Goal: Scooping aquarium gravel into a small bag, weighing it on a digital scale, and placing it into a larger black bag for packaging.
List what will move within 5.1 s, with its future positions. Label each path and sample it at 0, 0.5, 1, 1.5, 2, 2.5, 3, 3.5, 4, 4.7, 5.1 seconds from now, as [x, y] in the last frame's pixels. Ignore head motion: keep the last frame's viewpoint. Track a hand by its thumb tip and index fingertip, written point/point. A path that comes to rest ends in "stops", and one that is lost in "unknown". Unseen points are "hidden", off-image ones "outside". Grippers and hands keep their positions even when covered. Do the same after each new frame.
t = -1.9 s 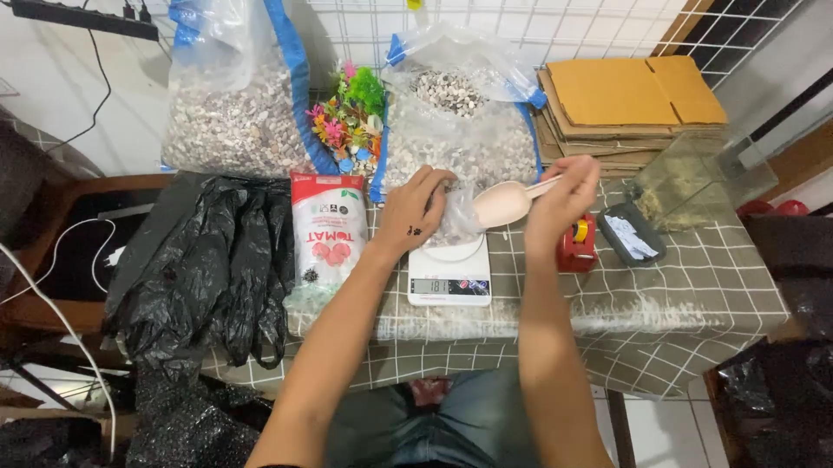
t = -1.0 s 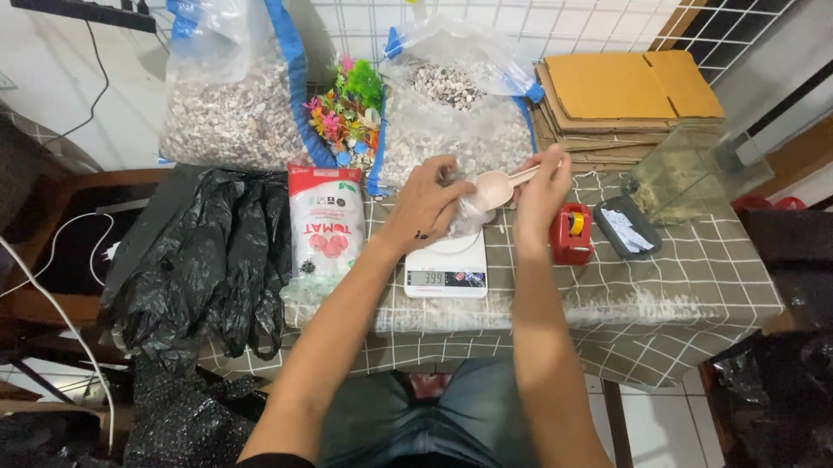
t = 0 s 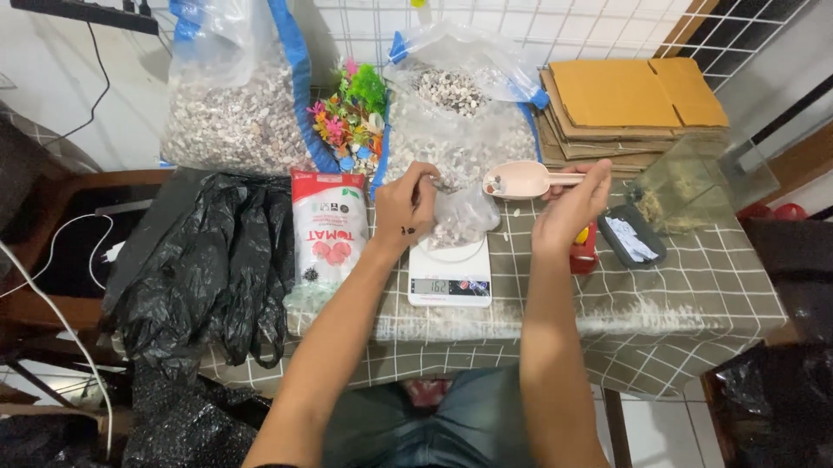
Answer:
pale pink plastic scoop: [527, 179] [483, 81] [538, 175] [511, 190] [480, 196] [501, 194] [519, 159] [491, 125] [521, 173] [495, 196] [477, 193]
left hand: [424, 177]/[438, 179] [428, 178]/[439, 183] [430, 174]/[442, 175] [442, 182]/[455, 181] [446, 190]/[459, 189] [457, 207]/[471, 207] [427, 182]/[451, 185] [423, 179]/[436, 177] [426, 181]/[444, 176] [438, 210]/[457, 163] [478, 233]/[476, 175]
right hand: [611, 162]/[580, 169] [488, 90]/[489, 75] [613, 143]/[607, 142] [567, 143]/[552, 142] [521, 149]/[510, 156] [552, 150]/[536, 157] [594, 141]/[576, 146] [529, 125]/[514, 121] [608, 144]/[582, 138] [554, 150]/[534, 146] [513, 149]/[505, 154]

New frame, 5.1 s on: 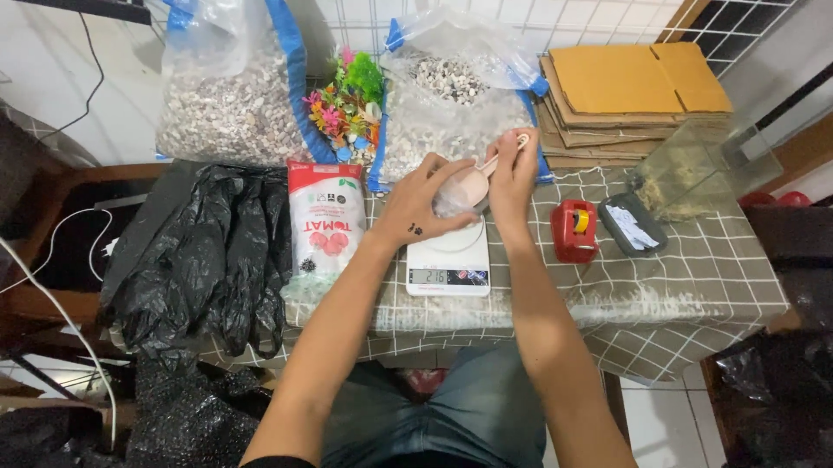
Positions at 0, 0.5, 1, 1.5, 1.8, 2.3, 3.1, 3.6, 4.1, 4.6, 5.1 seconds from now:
pale pink plastic scoop: [476, 179] [502, 173] [513, 170] [507, 171] [506, 170] [525, 166] [521, 168] [517, 169] [523, 164] [524, 143] [503, 135]
left hand: [478, 219]/[475, 161] [464, 196]/[450, 195] [425, 158]/[437, 166] [424, 156]/[436, 165] [424, 156]/[435, 164] [422, 156]/[439, 160] [431, 157]/[444, 156] [433, 159]/[444, 158] [434, 160]/[445, 158] [467, 193]/[471, 159] [425, 156]/[443, 150]
right hand: [512, 133]/[504, 139] [561, 137]/[545, 142] [588, 138]/[568, 139] [575, 137]/[557, 137] [578, 137]/[560, 134] [600, 145]/[583, 144] [599, 145]/[582, 140] [593, 145]/[574, 140] [599, 149]/[582, 147] [593, 135]/[583, 134] [565, 125]/[554, 116]

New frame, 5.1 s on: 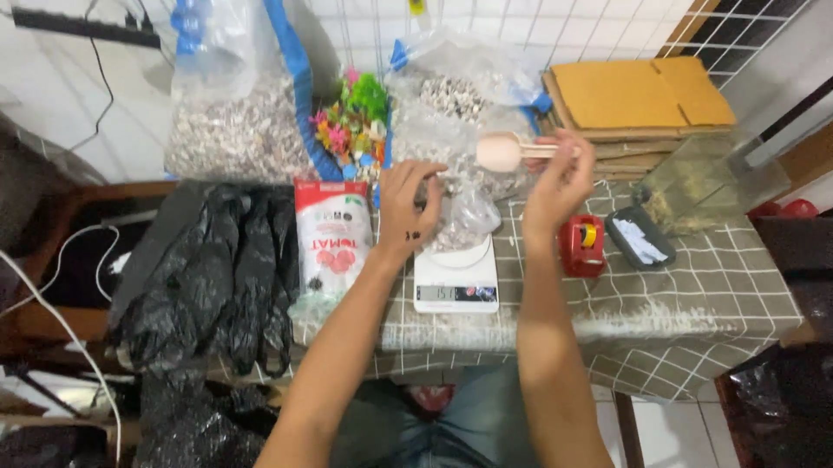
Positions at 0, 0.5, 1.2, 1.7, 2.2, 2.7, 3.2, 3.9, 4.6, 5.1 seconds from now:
pale pink plastic scoop: [509, 152] [526, 188] [504, 199] [518, 195] [513, 197] [513, 196] [528, 184] [538, 184] stops
left hand: [432, 175]/[449, 169] [445, 185]/[459, 182] [488, 238]/[473, 214] [468, 210]/[461, 217] [468, 218]/[476, 213] [465, 217]/[475, 217] [450, 193]/[475, 190] [479, 207]/[475, 199] [424, 162]/[435, 155] [415, 165]/[430, 165]
right hand: [570, 142]/[559, 133] [610, 161]/[582, 156] [572, 155]/[540, 162] [595, 161]/[563, 161] [588, 157]/[557, 157] [588, 159]/[559, 159] [614, 171]/[587, 166] [628, 179]/[597, 170] [628, 176]/[598, 169] [622, 174]/[595, 169]

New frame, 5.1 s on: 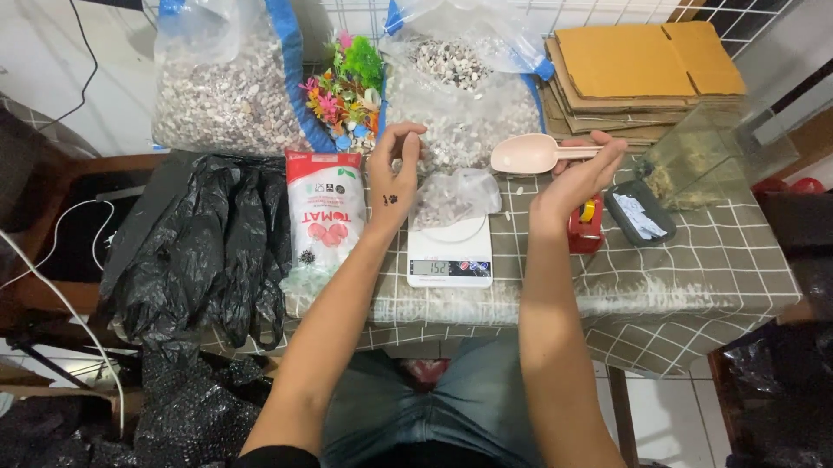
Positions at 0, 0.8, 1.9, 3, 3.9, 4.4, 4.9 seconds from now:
pale pink plastic scoop: [535, 153] [525, 135] [544, 132] [505, 190] [514, 177] [522, 177] [538, 176]
small clear bag of gravel: [456, 198] [456, 198] [456, 198] [477, 205] [461, 196] [463, 196] [471, 197]
left hand: [409, 131]/[425, 132] [460, 135]/[461, 126] [457, 130]/[460, 121] [484, 168]/[483, 170] [443, 188]/[458, 175] [432, 177]/[473, 154] [443, 199]/[485, 163]
right hand: [624, 145]/[597, 139] [609, 130]/[585, 124] [613, 122]/[607, 114] [545, 165]/[538, 151] [575, 155]/[566, 144] [591, 162]/[582, 151] [616, 170]/[605, 161]

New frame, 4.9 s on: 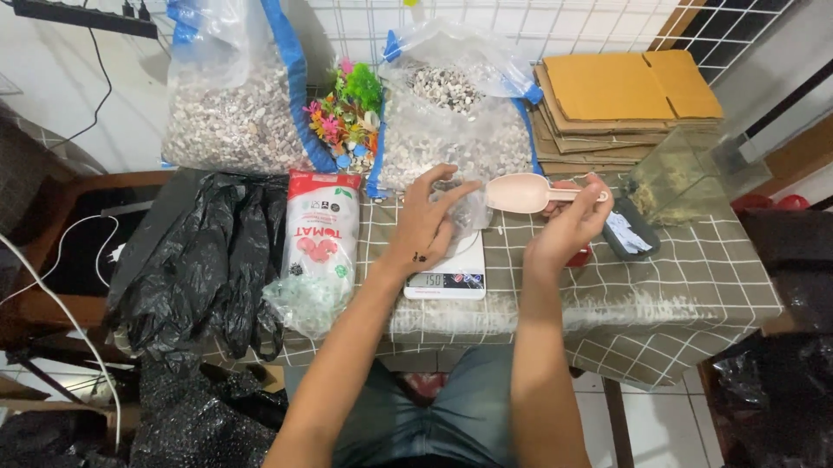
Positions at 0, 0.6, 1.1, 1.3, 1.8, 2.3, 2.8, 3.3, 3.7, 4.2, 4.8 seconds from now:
pale pink plastic scoop: [528, 194] [543, 180] [476, 79] [472, 89] [548, 182] [502, 199] [510, 201] [517, 199] [524, 197] [506, 88] [525, 169]
left hand: [438, 216]/[478, 182] [421, 179]/[442, 158] [414, 120]/[423, 103] [402, 129]/[411, 115] [443, 141]/[454, 126] [435, 199]/[444, 190] [434, 194]/[446, 185] [434, 207]/[466, 187] [412, 197]/[442, 170] [383, 177]/[385, 152] [407, 187]/[419, 167]
right hand: [601, 189]/[591, 180] [621, 180]/[612, 172] [501, 78]/[492, 69] [491, 89]/[480, 78] [630, 176]/[621, 162] [560, 182]/[545, 172] [571, 185]/[555, 176] [585, 189]/[570, 176] [595, 193]/[581, 181] [568, 80]/[562, 71] [591, 168]/[589, 155]

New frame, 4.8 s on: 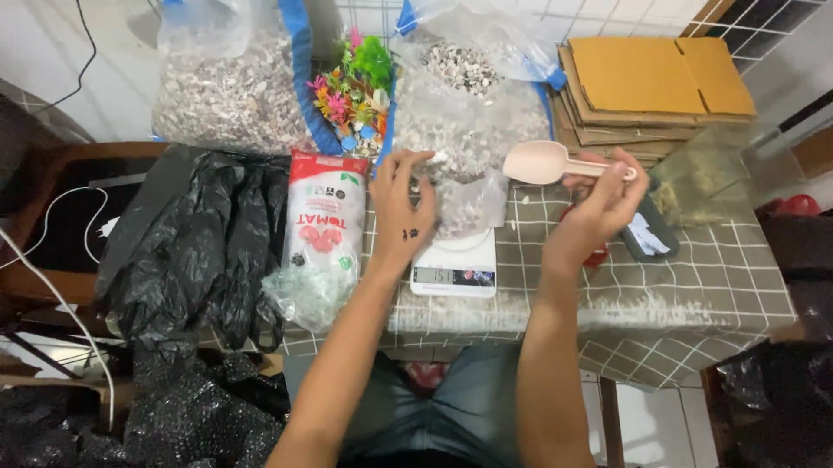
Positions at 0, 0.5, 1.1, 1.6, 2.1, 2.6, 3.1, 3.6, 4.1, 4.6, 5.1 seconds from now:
pale pink plastic scoop: [549, 164] [551, 193] [512, 189] [512, 191] [513, 191] [544, 190] [549, 192] [556, 187] [518, 55] [483, 46] outside
left hand: [420, 177]/[434, 156] [428, 174]/[445, 160] [429, 198]/[458, 175] [434, 198]/[463, 179] [435, 197]/[462, 180] [424, 190]/[452, 171] [422, 192]/[450, 169] [422, 183]/[451, 161] [438, 89]/[455, 62] [477, 51]/[484, 28] outside
right hand: [624, 168]/[621, 152] [631, 194]/[622, 178] [572, 165]/[555, 158] [570, 168]/[552, 161] [569, 171]/[554, 164] [622, 186]/[609, 174] [627, 192]/[614, 179] [638, 187]/[621, 176] [559, 53]/[546, 41] outside outside

